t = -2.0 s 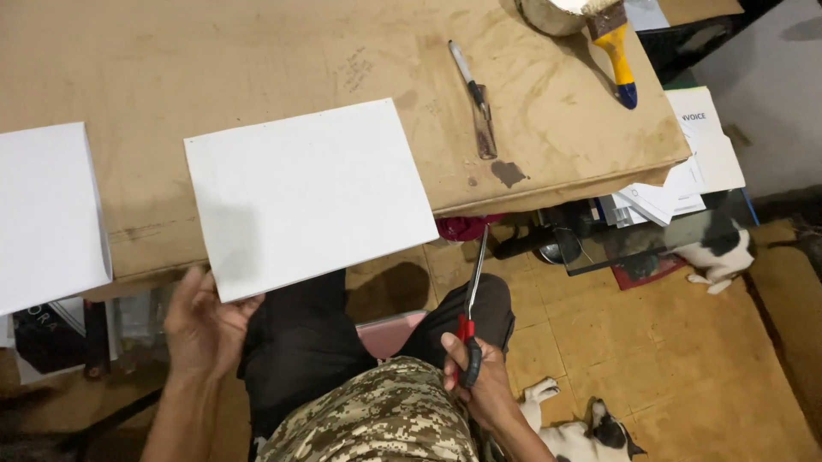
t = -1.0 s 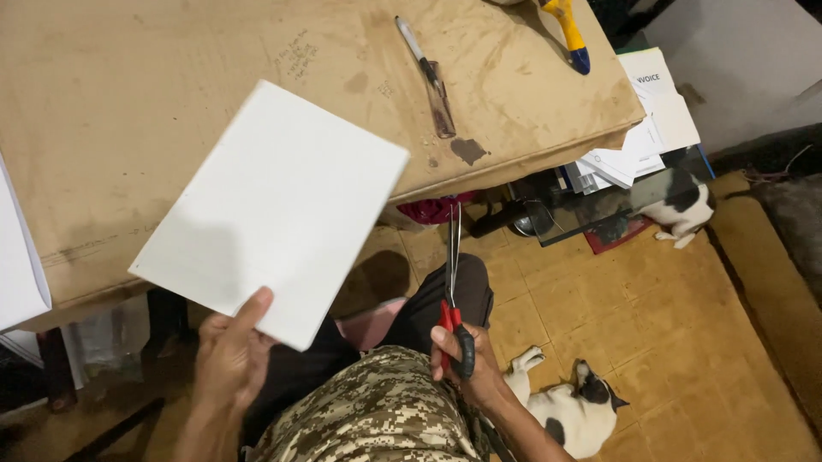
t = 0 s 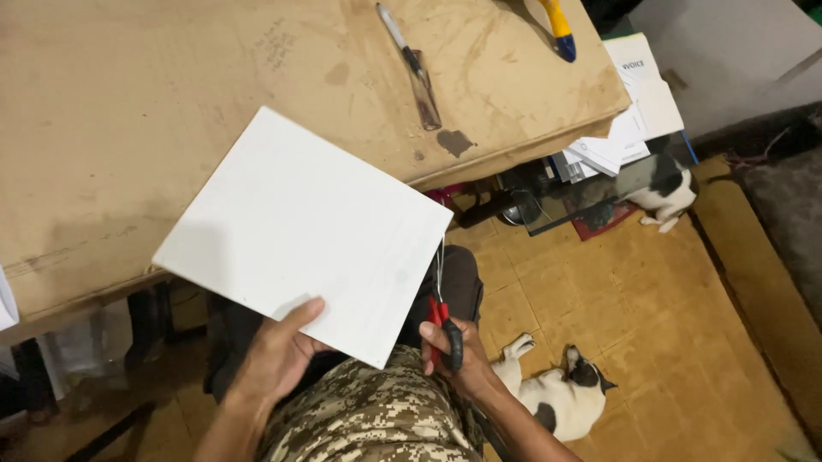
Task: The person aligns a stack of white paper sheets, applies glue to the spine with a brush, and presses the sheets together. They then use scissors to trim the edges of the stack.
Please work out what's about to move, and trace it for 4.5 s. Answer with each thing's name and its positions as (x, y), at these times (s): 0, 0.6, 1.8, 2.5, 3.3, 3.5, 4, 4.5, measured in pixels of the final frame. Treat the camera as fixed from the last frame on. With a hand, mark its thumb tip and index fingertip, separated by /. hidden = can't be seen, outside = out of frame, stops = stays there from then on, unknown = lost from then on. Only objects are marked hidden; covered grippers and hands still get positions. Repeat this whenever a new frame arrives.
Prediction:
stack of white paper sheets: (308, 237) (262, 223) (284, 209) (282, 212) (283, 211) (282, 211) (281, 213) (288, 227)
scissors with red and black handles: (439, 300) (431, 309) (419, 319) (418, 317) (415, 324) (415, 324) (415, 316) (416, 316)
left hand: (327, 312)/(321, 269) (337, 278)/(332, 264) (391, 261)/(376, 250) (391, 262)/(375, 249) (395, 259)/(371, 238) (395, 260)/(370, 238) (367, 263)/(359, 260) (374, 275)/(363, 273)
right hand: (420, 324)/(427, 357) (409, 340)/(431, 353) (418, 360)/(419, 380) (416, 355)/(417, 374) (399, 358)/(417, 378) (397, 359)/(417, 377) (405, 353)/(417, 364) (400, 351)/(419, 370)

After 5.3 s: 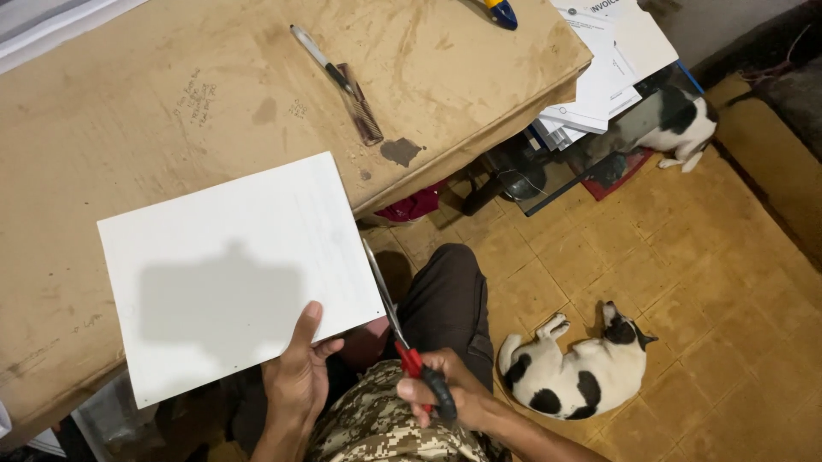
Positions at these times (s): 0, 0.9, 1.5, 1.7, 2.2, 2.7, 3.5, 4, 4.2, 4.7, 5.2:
stack of white paper sheets: (240, 276) (250, 311) (249, 315) (250, 318) (255, 332) (253, 332) (227, 274) (228, 259) stops
scissors with red and black handles: (399, 339) (400, 341) (397, 326) (397, 327) (393, 321) (396, 336) (410, 318) (394, 341) stops
left hand: (321, 311)/(319, 310) (327, 343)/(303, 319) (325, 349)/(315, 328) (327, 354)/(327, 341) (332, 368)/(306, 339) (329, 371)/(302, 340) (302, 315)/(293, 297) (347, 286)/(322, 269) (348, 286)/(325, 273) (349, 286)/(329, 272) (348, 285)/(331, 275)
right hand: (398, 387)/(413, 400) (382, 376)/(401, 390) (380, 374)/(383, 372) (385, 372)/(391, 375) (383, 362)/(383, 371) (390, 384)/(391, 380) (394, 363)/(416, 377) (393, 389)/(405, 401) (387, 393)/(401, 403) (385, 390)/(397, 395) (379, 383)/(400, 393)

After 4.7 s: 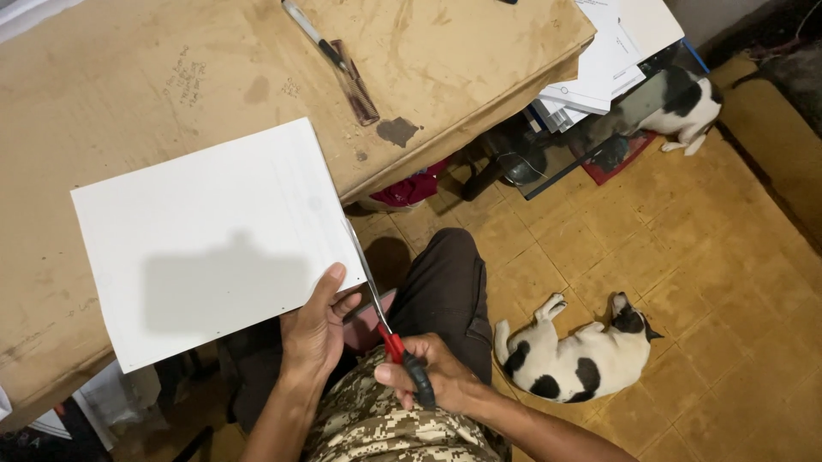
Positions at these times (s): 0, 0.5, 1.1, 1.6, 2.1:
left hand: (342, 270)/(321, 256) (341, 269)/(323, 259) (335, 281)/(327, 276) (349, 287)/(329, 269) (352, 284)/(332, 264)
right hand: (378, 373)/(391, 378) (373, 366)/(394, 375) (379, 369)/(393, 376) (368, 358)/(390, 373) (372, 361)/(391, 371)

